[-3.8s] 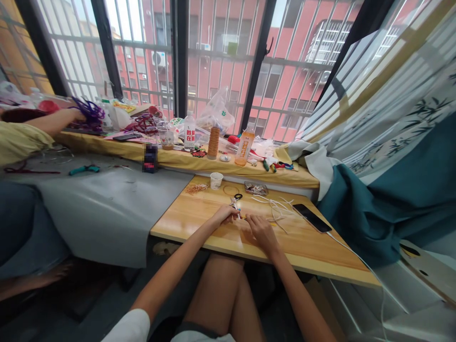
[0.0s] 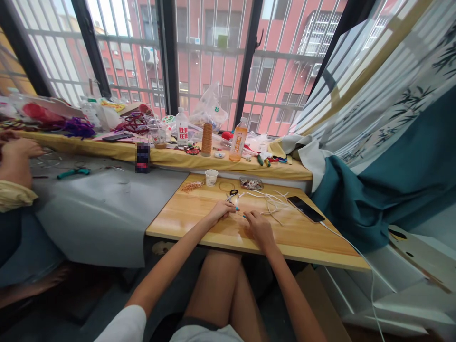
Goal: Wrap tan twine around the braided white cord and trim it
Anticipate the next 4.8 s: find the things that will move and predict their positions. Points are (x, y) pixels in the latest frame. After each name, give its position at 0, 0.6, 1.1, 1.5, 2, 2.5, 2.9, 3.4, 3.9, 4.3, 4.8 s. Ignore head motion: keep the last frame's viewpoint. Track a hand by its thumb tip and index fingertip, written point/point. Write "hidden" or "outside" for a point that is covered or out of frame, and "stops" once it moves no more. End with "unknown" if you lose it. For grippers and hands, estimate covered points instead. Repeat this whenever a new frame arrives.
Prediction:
short braided white cord: (237, 203) (236, 204) (236, 204) (237, 205) (239, 205) (241, 202) (235, 205) (238, 208) (237, 208) (238, 207) (239, 214)
right hand: (247, 219)/(244, 215) (246, 220)/(245, 211) (247, 219)/(246, 221) (249, 219)/(248, 222) (249, 219)/(248, 223) (249, 219)/(249, 222) (250, 220)/(249, 223) (248, 220)/(247, 223) (249, 221)/(246, 223) (250, 222)/(245, 220) (250, 223)/(249, 225)

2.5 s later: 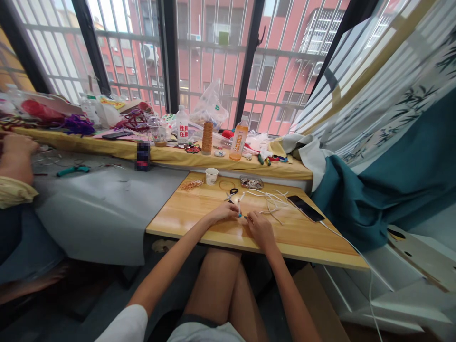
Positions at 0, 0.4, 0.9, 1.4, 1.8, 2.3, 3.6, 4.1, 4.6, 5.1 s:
short braided white cord: (241, 200) (235, 204) (238, 207) (237, 206) (238, 205) (239, 212) (245, 211) (237, 206) (245, 214) (245, 216)

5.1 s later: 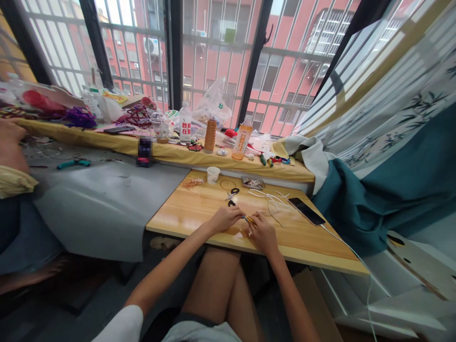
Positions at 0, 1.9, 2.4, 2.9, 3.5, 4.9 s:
yellow crochet hook: (249, 220) hidden hidden hidden (247, 210) (253, 201)
short braided white cord: (246, 217) (253, 239) (253, 236) (254, 232) (237, 201) (240, 190)
left hand: (243, 216)/(246, 216) (233, 239)/(235, 241) unknown

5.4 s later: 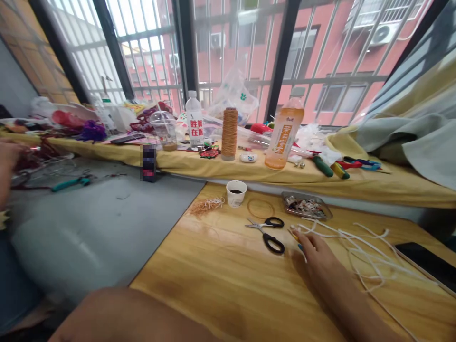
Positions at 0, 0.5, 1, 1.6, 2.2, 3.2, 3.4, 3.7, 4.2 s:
tan twine spool: (229, 134) (229, 134) (229, 128) (233, 193) (245, 260) (280, 278) (286, 277) stops
black-handled scissors: (266, 231) (266, 231) (266, 231) (266, 229) (268, 219) (300, 323) (310, 317) (351, 316) outside
yellow crochet hook: (294, 236) (309, 247) (327, 261) stops
right hand: (300, 250)/(290, 232) (290, 255)/(283, 234) (274, 254)/(268, 234) (282, 245)/(272, 224) (276, 226)/(272, 214) (270, 313)/(295, 242) (277, 309)/(293, 245) (326, 315)/(321, 262) outside

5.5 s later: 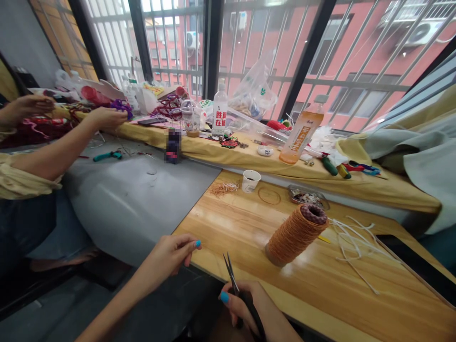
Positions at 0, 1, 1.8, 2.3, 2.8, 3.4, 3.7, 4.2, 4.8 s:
black-handled scissors: (240, 294) (241, 291) (265, 311) (281, 303) outside outside (302, 314) (292, 289) (297, 293)
left hand: (201, 241)/(195, 256) (269, 163)/(267, 171) (284, 192)/(280, 201) (260, 240)/(264, 243) (270, 259)/(274, 269) (234, 259)/(239, 265) (228, 264)/(233, 270) (225, 268)/(228, 273) (223, 250)/(226, 255)
right hand: (222, 290)/(222, 307) (223, 294)/(231, 309) (246, 305)/(241, 306) (275, 307)/(266, 254) (296, 341)/(288, 283) outside/(303, 341) (284, 318)/outside (273, 277)/(280, 302) (277, 276)/(288, 302)

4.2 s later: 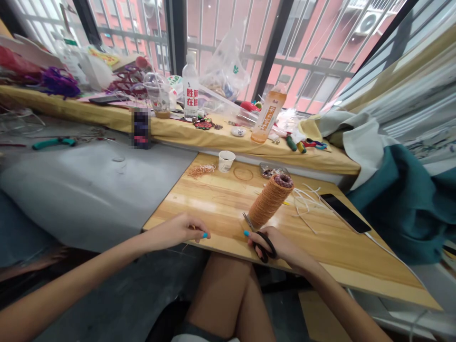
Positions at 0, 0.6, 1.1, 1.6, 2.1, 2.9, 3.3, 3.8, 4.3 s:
black-handled scissors: (259, 239) (263, 241) (262, 242) (263, 244) (261, 244) (274, 271) (264, 252) (287, 266) (263, 238)
left hand: (206, 233)/(209, 238) (202, 220)/(206, 224) (242, 167)/(242, 168) (237, 184)/(237, 184) (243, 160)/(244, 161) (244, 216)/(257, 210) (239, 211)/(248, 215) (213, 223)/(225, 225) (195, 240)/(205, 240)
right hand: (245, 233)/(251, 251) (249, 232)/(257, 249) (247, 239)/(256, 254) (248, 239)/(256, 254) (247, 238)/(254, 253) (255, 270)/(254, 271) (258, 256)/(251, 225) (268, 268)/(279, 283) (252, 224)/(252, 243)

